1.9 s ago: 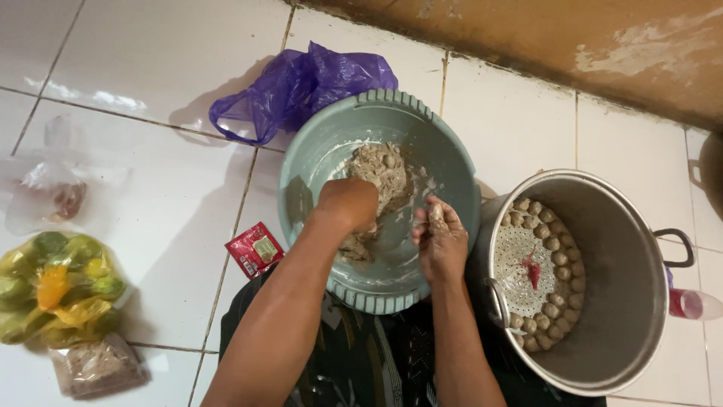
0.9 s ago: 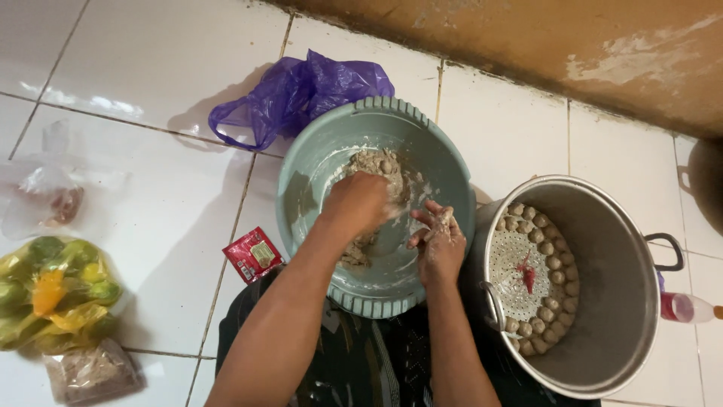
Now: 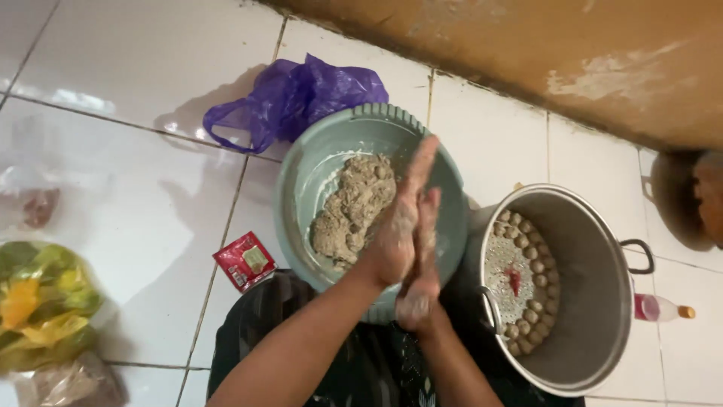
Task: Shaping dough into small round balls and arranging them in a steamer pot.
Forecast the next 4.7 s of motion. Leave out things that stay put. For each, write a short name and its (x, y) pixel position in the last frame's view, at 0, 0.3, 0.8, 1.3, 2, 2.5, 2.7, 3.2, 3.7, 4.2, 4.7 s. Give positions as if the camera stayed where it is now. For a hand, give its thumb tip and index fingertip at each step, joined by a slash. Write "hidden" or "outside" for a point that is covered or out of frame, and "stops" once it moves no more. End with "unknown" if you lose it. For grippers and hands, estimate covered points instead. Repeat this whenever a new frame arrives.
small dough ball: hidden hidden hidden hidden (546, 274) (537, 283) (535, 282) (537, 285) hidden hidden hidden
left hand: (434, 226)/(437, 149) (464, 302)/(480, 200) (378, 198)/(413, 150) (295, 186)/(362, 135) (330, 166)/(356, 132) (328, 160)/(358, 134) (326, 161)/(357, 133) (319, 157)/(354, 134) (275, 148)/(314, 118) (265, 145)/(304, 118) (266, 148)/(308, 122)
right hand: (467, 286)/(459, 202) (501, 305)/(494, 213) (486, 323)/(453, 205) (397, 266)/(398, 244) (547, 278)/(551, 261) (538, 289)/(539, 281) (530, 282)/(536, 279) (538, 286)/(539, 281) (588, 277)/(596, 267) (356, 266)/(368, 261) (352, 261)/(358, 255)

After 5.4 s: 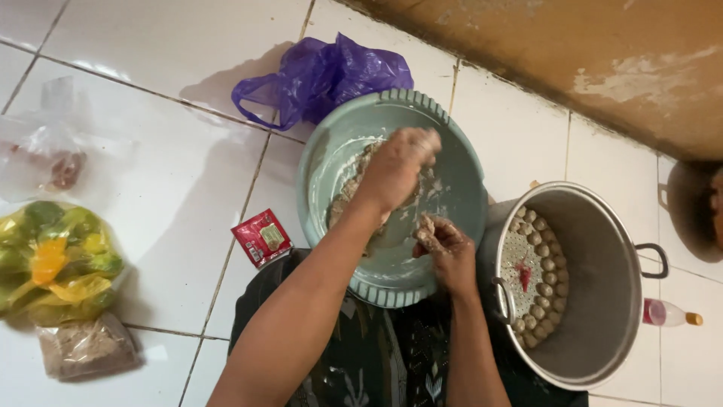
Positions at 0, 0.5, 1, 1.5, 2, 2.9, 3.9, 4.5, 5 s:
small dough ball: (425, 224) (444, 221) (457, 228) (464, 235) (461, 232) hidden (494, 290) (603, 260) (581, 244)
left hand: (417, 128)/(423, 135) (440, 219)/(438, 212) (424, 212)/(429, 202) (405, 234)/(401, 227) (412, 230)/(409, 225) (468, 213)/(474, 164) (380, 162)/(401, 124) (368, 156)/(394, 124) (363, 155)/(391, 128)
right hand: (420, 232)/(421, 226) (445, 221)/(440, 211) (479, 217)/(453, 233) (492, 218)/(470, 242) (489, 222)/(451, 221) (520, 262)/(495, 184) (494, 280)/(497, 269) (605, 267)/(613, 249) (591, 250)/(596, 232)

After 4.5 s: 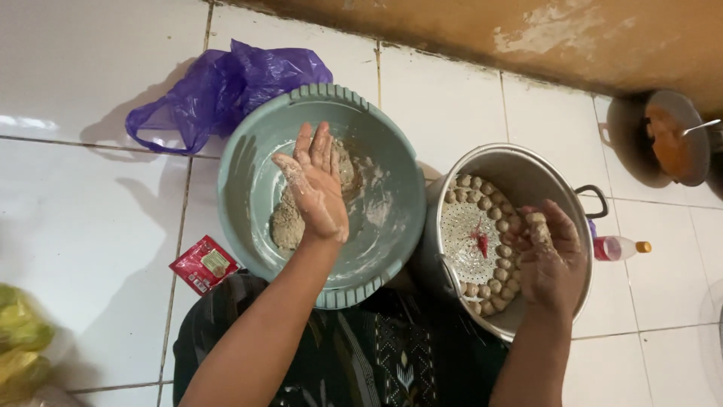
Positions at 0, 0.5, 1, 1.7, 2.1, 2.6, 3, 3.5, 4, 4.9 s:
small dough ball: (537, 219) (512, 208) (453, 224) (450, 222) (451, 222) hidden hidden hidden hidden hidden
left hand: (277, 162)/(307, 122) (273, 161)/(307, 127) (264, 160)/(303, 129) (264, 157)/(307, 131) (263, 155)/(306, 129) (249, 154)/(294, 125) (248, 151)/(291, 122) stops
right hand: (539, 226)/(544, 207) (521, 212)/(523, 194) (456, 230)/(459, 216) (447, 229)/(450, 217) (447, 227)/(449, 215) (498, 204)/(509, 198) (358, 241)/(369, 229) (331, 242)/(341, 230) (359, 259)/(364, 248) (329, 247)/(329, 234)

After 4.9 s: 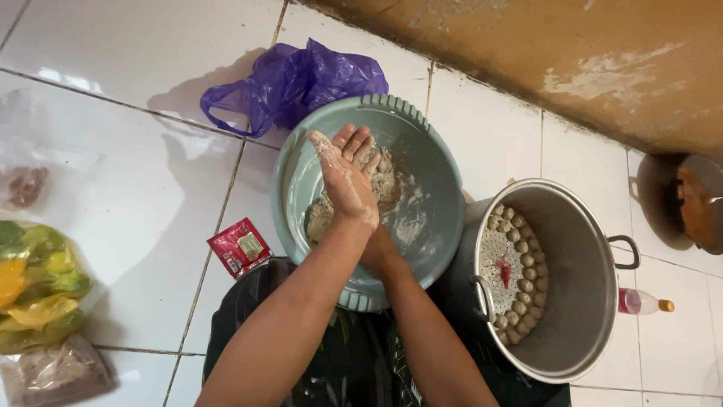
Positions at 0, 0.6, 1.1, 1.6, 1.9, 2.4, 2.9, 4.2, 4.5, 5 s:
small lump of dough: hidden (389, 223) (416, 228) (424, 223) (425, 220) (414, 221) (416, 219) (407, 224) (406, 226) (400, 228)
left hand: (313, 142)/(352, 126) (392, 136)/(402, 140) (417, 231)/(408, 220) (413, 215)/(412, 204) (421, 215)/(415, 202) (410, 223)/(400, 211) (404, 222)/(399, 215) (386, 235)/(385, 228) (382, 239)/(381, 233) (380, 240)/(380, 231)
right hand: (357, 249)/(358, 237) (383, 235)/(384, 220) (409, 236)/(412, 223) (428, 226)/(431, 218) (431, 228)/(433, 217) (410, 230)/(416, 215) (417, 226)/(422, 215) (406, 226)/(407, 216) (404, 228)/(405, 219) (396, 229)/(395, 220)

